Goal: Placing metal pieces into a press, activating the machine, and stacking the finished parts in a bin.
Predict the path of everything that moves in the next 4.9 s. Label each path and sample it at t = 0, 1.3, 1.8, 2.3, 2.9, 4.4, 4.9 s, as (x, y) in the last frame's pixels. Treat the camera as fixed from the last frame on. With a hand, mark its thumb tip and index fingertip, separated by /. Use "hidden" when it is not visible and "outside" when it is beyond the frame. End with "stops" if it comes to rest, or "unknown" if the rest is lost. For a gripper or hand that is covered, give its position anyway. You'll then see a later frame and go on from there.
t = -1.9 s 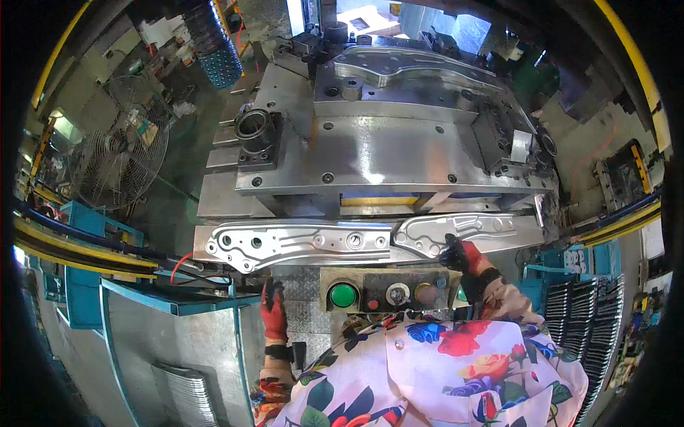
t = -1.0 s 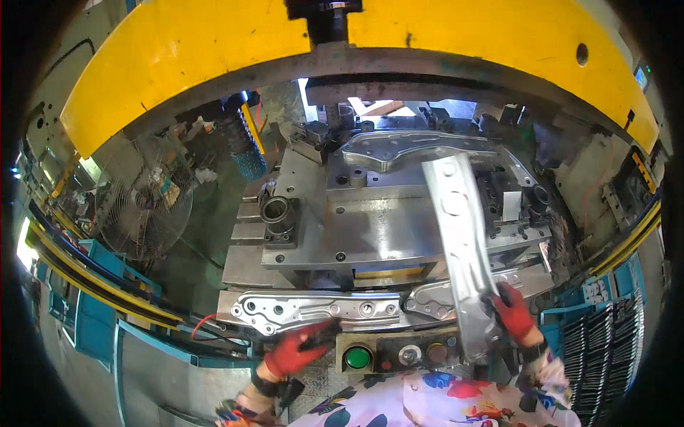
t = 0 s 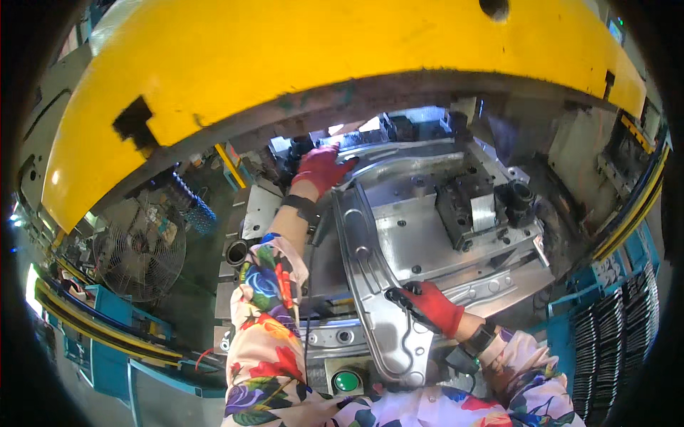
stamped metal bracket: (390, 158) (386, 151) (302, 339) stops
stamped metal bracket: (374, 283) (409, 272) (432, 275) (436, 267) (443, 266) (385, 162) (392, 156)
left hand: (353, 162)/(335, 146) (382, 179)/(374, 136) (283, 366)/(282, 324) (289, 355)/(287, 315) (295, 352)/(287, 321) (229, 345)/(223, 334) (226, 339)/(230, 331)
right hand: (397, 296)/(396, 296) (431, 308)/(434, 304) (453, 297)/(454, 288) (457, 291)/(458, 285) (463, 290)/(462, 283) (352, 160)/(364, 150) (366, 150)/(372, 142)

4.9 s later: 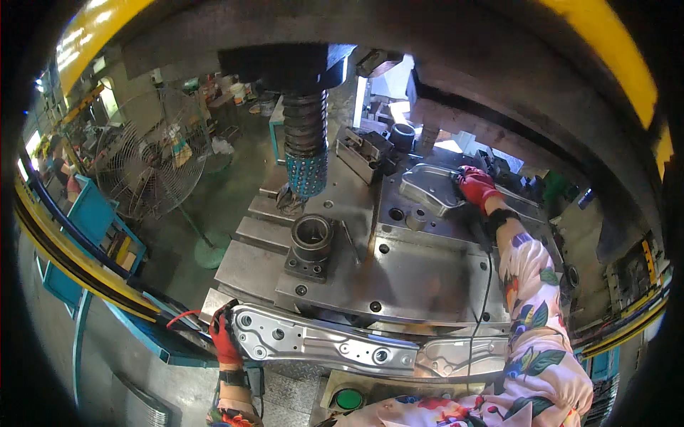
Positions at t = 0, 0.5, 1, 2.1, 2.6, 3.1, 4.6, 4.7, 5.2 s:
stamped metal bracket: (465, 354) (465, 354) (465, 354) (465, 354) (465, 354) (485, 369) (468, 323) (464, 320) (460, 305)
left hand: (225, 314)/(232, 305) (224, 312)/(224, 301) (220, 339)/(219, 331) (332, 393)/(318, 375) (334, 392)/(321, 375) (328, 376)/(329, 363) (459, 194)/(447, 167) (459, 192)/(447, 162) (477, 204)/(481, 169)
right hand: (459, 174)/(463, 168) (493, 199)/(492, 183) (508, 388)/(512, 383) (460, 400)/(466, 391) (464, 398)/(469, 390) (464, 350)/(456, 361) (446, 327)/(441, 325) (442, 326)/(437, 325) (437, 332)/(434, 326)

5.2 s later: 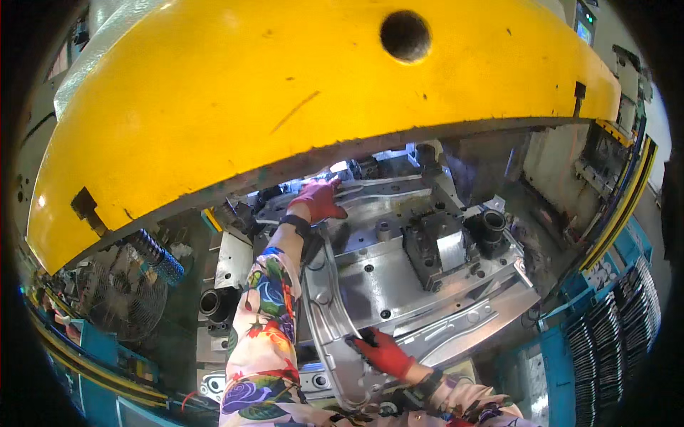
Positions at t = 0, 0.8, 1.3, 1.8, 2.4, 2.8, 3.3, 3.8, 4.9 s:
stamped metal bracket: (347, 194) (269, 386) (280, 383) (280, 383) (280, 383) (280, 383) (280, 383) (280, 383) hidden
stamped metal bracket: (331, 320) (408, 306) (406, 310) (363, 220) (345, 206) (333, 206) (336, 200) (302, 236) (302, 236)
stack of pierced metal brackets: (307, 386) (307, 386) (307, 386) (307, 386) (307, 386) (307, 386) (307, 386) (287, 388) (310, 391)
left hand: (343, 215)/(337, 181) (255, 412)/(245, 372) (270, 404)/(261, 368) (269, 405)/(259, 371) (272, 404)/(263, 370) (270, 405)/(262, 371) (272, 408)/(261, 370) (268, 406)/(258, 370) (240, 390)/(252, 388)
right hand: (356, 344)/(359, 338) (439, 320)/(441, 309) (438, 327)/(437, 318) (377, 223)/(364, 222) (333, 206)/(341, 214) (313, 203)/(318, 184) (331, 189)/(330, 182) (365, 376)/(345, 365) (295, 409)/(287, 400)

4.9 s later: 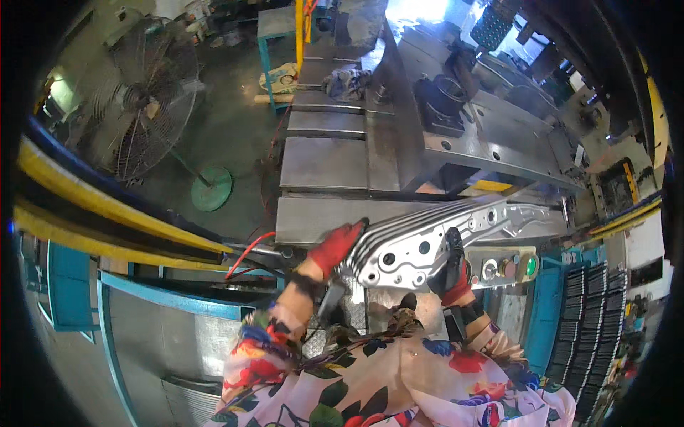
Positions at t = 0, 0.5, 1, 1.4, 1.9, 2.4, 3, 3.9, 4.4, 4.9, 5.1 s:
stack of pierced metal brackets: (427, 237) (428, 254) (439, 268) (447, 277) (428, 313) (307, 348) (249, 341) (202, 313) (188, 319) stops
left hand: (362, 226)/(363, 226) (360, 261)/(365, 247) (387, 291)/(390, 288) (402, 299)/(405, 280) (402, 366)/(397, 335) (319, 425)/(293, 399) (261, 380)/(250, 368) (248, 360)/(235, 359) (245, 334)/(248, 324) (248, 342)/(246, 331) (246, 343)/(244, 333)
right hand: (460, 246)/(441, 237) (469, 264)/(455, 253) (445, 304)/(465, 279) (453, 311)/(461, 290) (458, 316)/(445, 310) (356, 319)/(343, 320) (266, 317)/(261, 320) (199, 303)/(200, 298) (195, 322)/(182, 302) (190, 322)/(189, 310) (189, 317)/(187, 307)

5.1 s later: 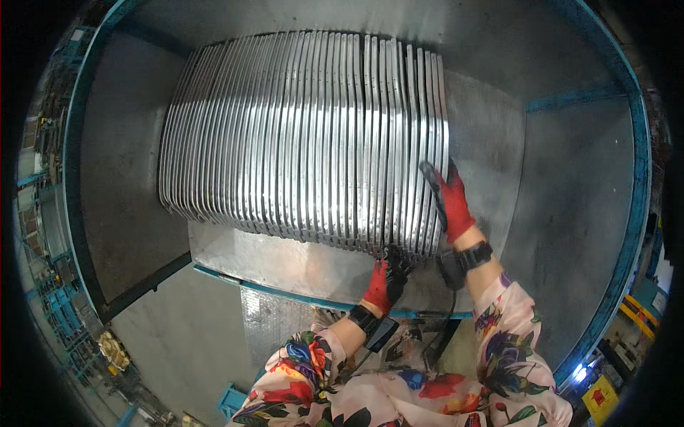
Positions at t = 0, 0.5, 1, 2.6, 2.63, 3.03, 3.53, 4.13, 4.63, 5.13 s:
left hand: (380, 255)/(395, 250) (356, 243)/(379, 235) (347, 262)/(372, 256) (383, 408)/(389, 396) (381, 410)/(387, 398) outside outside outside outside outside
right hand: (430, 167)/(436, 152) (445, 201)/(443, 183) (456, 208)/(449, 189) outside/(312, 425) outside outside outside outside stops

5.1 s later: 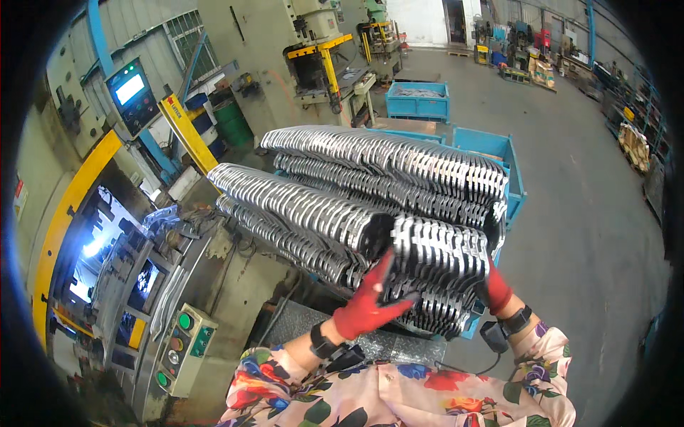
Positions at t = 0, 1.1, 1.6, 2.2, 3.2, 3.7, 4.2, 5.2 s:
bundle of metal bracket blanks: (440, 252) (444, 254) (428, 253) (405, 284) (416, 302) (406, 298) (396, 295) (266, 396)
left hand: (408, 299)/(395, 250) (424, 288)/(400, 226) (424, 292)/(419, 256) (385, 345)/(390, 319) (379, 351)/(387, 337) (328, 338)/(341, 316) (334, 322)/(344, 297) outside/(206, 406)
right hand: (472, 257)/(462, 244) (458, 261)/(449, 254) (458, 265)/(466, 239) (445, 315)/(468, 276) (429, 354)/(437, 331) (432, 337)/(422, 323) (419, 336)/(420, 308) (383, 421)/(375, 400)

